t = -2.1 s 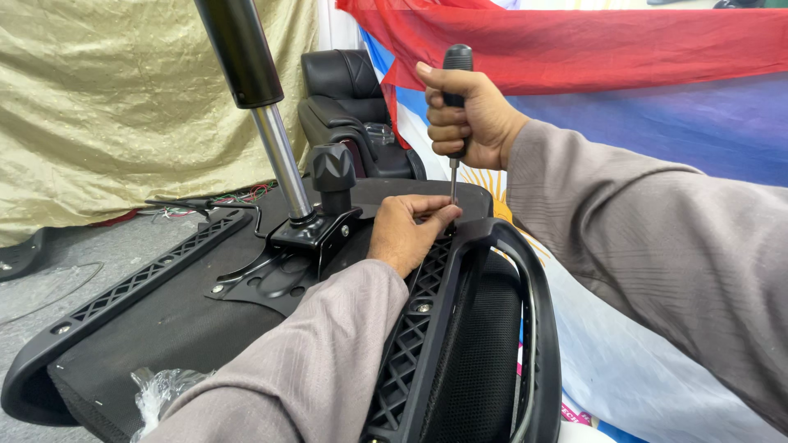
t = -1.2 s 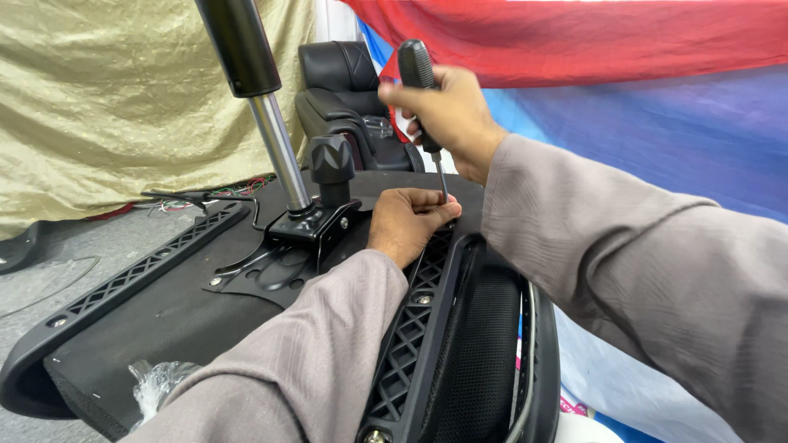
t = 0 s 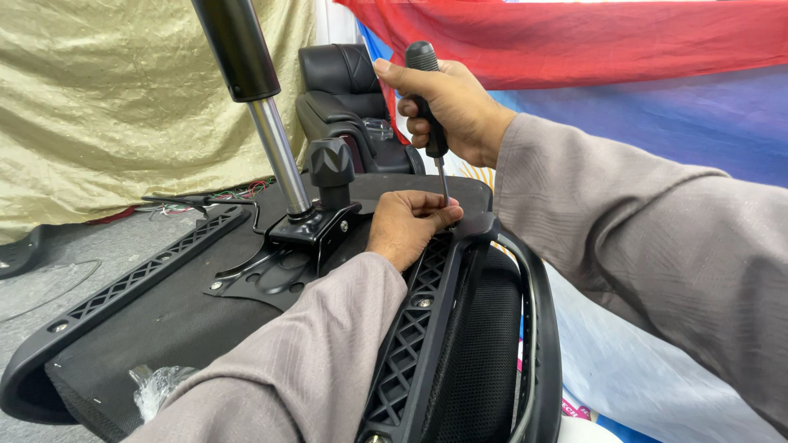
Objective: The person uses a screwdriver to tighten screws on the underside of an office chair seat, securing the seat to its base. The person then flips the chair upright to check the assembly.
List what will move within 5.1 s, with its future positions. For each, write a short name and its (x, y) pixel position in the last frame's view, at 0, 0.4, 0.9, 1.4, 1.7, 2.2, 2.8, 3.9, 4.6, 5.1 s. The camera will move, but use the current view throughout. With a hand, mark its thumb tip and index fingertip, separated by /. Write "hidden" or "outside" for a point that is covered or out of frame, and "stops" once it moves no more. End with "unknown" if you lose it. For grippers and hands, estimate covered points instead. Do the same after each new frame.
right hand: (379, 67)/(416, 92) (377, 67)/(407, 105) (401, 70)/(442, 97) (383, 86)/(422, 106) (370, 95)/(421, 110) (374, 89)/(418, 114) (371, 88)/(400, 111) (401, 143)/(415, 123) (408, 130)/(401, 120) (405, 143)/(406, 113)

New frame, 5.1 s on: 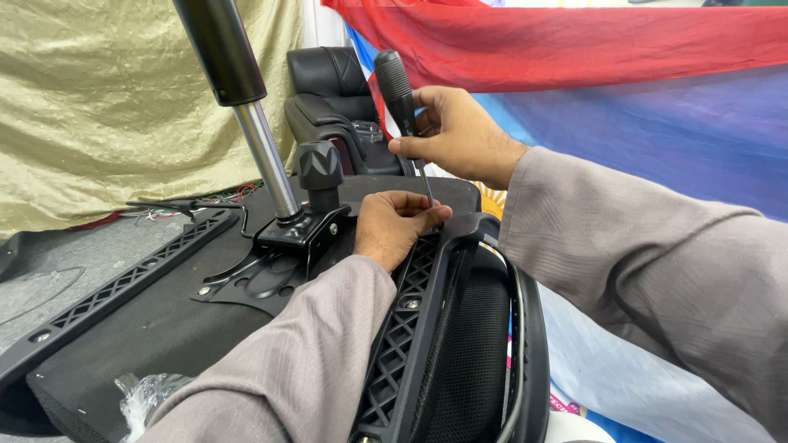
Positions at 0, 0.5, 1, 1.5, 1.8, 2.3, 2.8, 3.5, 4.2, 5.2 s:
black-handled screwdriver: (406, 124) (431, 89) (458, 174) (458, 184) (457, 185) (457, 117) (442, 109) (427, 119) (405, 130) (422, 125)
left hand: (445, 216)/(433, 211) (439, 198)/(429, 205) (435, 228)/(433, 226) (437, 227)/(425, 221) (426, 222)/(423, 214) (434, 229)/(431, 218) (435, 239)/(434, 232) (434, 227)/(428, 226) (431, 204)/(440, 199) (438, 207)/(434, 204)
right hand: (394, 146)/(394, 116) (418, 101)/(417, 75) (440, 178)/(448, 159) (443, 192)/(450, 170) (445, 192)/(451, 172) (443, 122)/(444, 106) (426, 112)/(433, 94) (412, 123)/(413, 103) (394, 141)/(387, 118) (407, 146)/(411, 134)

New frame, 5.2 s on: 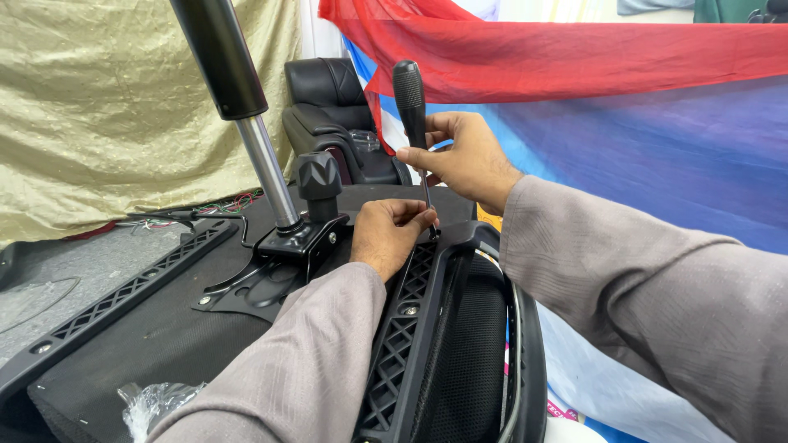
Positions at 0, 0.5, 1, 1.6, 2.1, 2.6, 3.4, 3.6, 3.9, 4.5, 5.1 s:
black-handled screwdriver: (416, 135) (413, 136) (415, 138) (450, 136) (467, 194) (464, 191) (476, 331) (498, 274) (477, 272) (475, 276) (467, 249)
left hand: (432, 215)/(429, 212) (431, 216)/(431, 209) (436, 226)/(426, 221) (422, 244)/(428, 242) (431, 238)/(427, 233) (417, 225)/(408, 220) (441, 337)/(390, 309) (449, 332)/(404, 319) (450, 341)/(401, 326) (447, 347)/(405, 340) (433, 407)/(333, 375)
right hand: (402, 156)/(405, 144) (405, 152)/(398, 130) (401, 156)/(398, 136) (433, 128)/(441, 124) (447, 185)/(450, 180) (440, 188)/(446, 179) (450, 299)/(458, 322) (468, 264)/(477, 271) (449, 269)/(453, 265) (440, 269)/(449, 275) (446, 258)/(438, 239)

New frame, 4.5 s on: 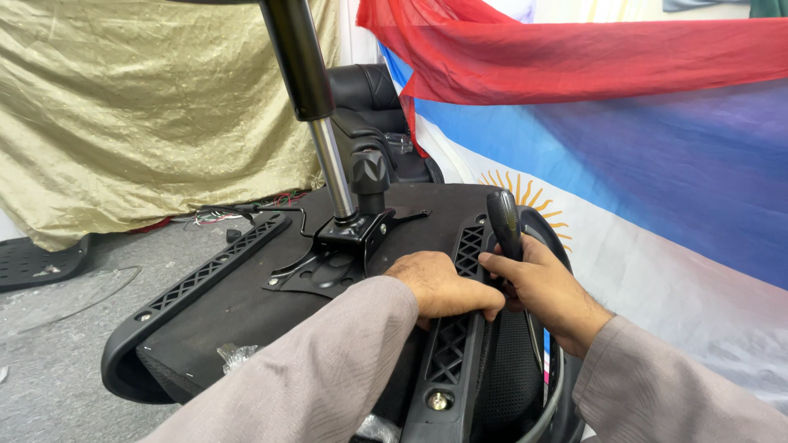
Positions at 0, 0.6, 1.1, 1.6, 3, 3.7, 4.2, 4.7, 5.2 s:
black-handled screwdriver: (513, 258) (508, 231) (431, 236) (423, 251) (414, 261) (410, 267) (423, 262) (427, 262) (432, 243)
left hand: (490, 318)/(449, 315) (485, 357)/(391, 337) (469, 419)/(408, 398) (440, 384)/(434, 363) (435, 375)/(445, 371) (431, 373)/(444, 370) (438, 380)/(441, 371) (443, 382)/(443, 370) (440, 386)/(432, 353)
right hand: (482, 251)/(489, 258) (490, 238)/(481, 223) (422, 220)/(398, 206) (397, 252)/(389, 226) (387, 271)/(385, 252) (371, 243)/(389, 278) (382, 227)/(439, 281) (384, 232)/(441, 285) (389, 207)/(448, 266)

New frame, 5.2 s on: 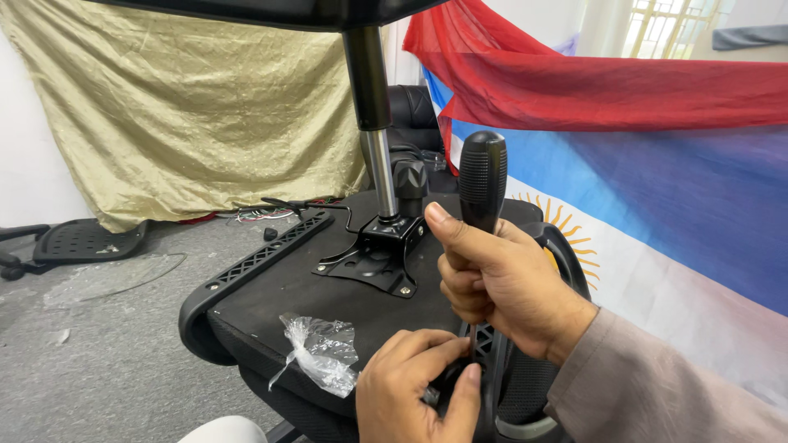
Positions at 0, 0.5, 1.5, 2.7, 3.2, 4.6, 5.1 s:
black-handled screwdriver: (478, 240) (473, 236) (458, 241) (443, 249) (456, 253) (444, 245) (461, 243)
left hand: (473, 375)/(465, 345) (457, 382)/(461, 339) (461, 354)/(464, 347) (467, 361)/(474, 362) (472, 371)/(476, 361) (464, 361)/(473, 365) (456, 365)/(468, 352)
right hand: (441, 206)/(490, 262) (437, 213)/(488, 260) (415, 216)/(462, 268) (401, 223)/(444, 258) (423, 224)/(471, 261) (383, 197)/(440, 243) (411, 198)/(469, 237)

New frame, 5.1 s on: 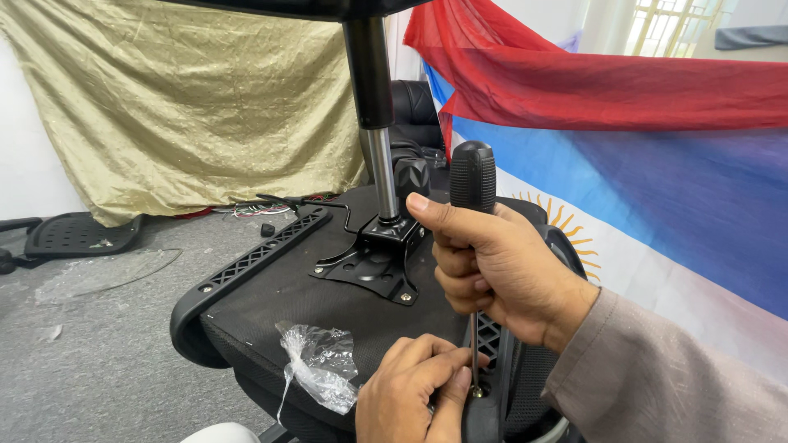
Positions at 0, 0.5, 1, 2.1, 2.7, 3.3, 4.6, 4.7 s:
black-handled screwdriver: (474, 249) (469, 250) (466, 247) (478, 251) (498, 244) (477, 250) (482, 259) (486, 259)
left hand: (463, 374)/(475, 360) (475, 376)/(480, 361) (472, 367)/(479, 373) (478, 388)/(461, 382) (455, 397)/(459, 381) (466, 382)/(465, 370) (485, 376)/(492, 354) (470, 356)/(479, 342)
right hand: (421, 200)/(482, 242) (427, 218)/(477, 248) (406, 224)/(446, 264) (413, 218)/(465, 256) (446, 200)/(495, 243) (421, 211)/(466, 258) (419, 219)/(478, 257) (424, 215)/(482, 252)

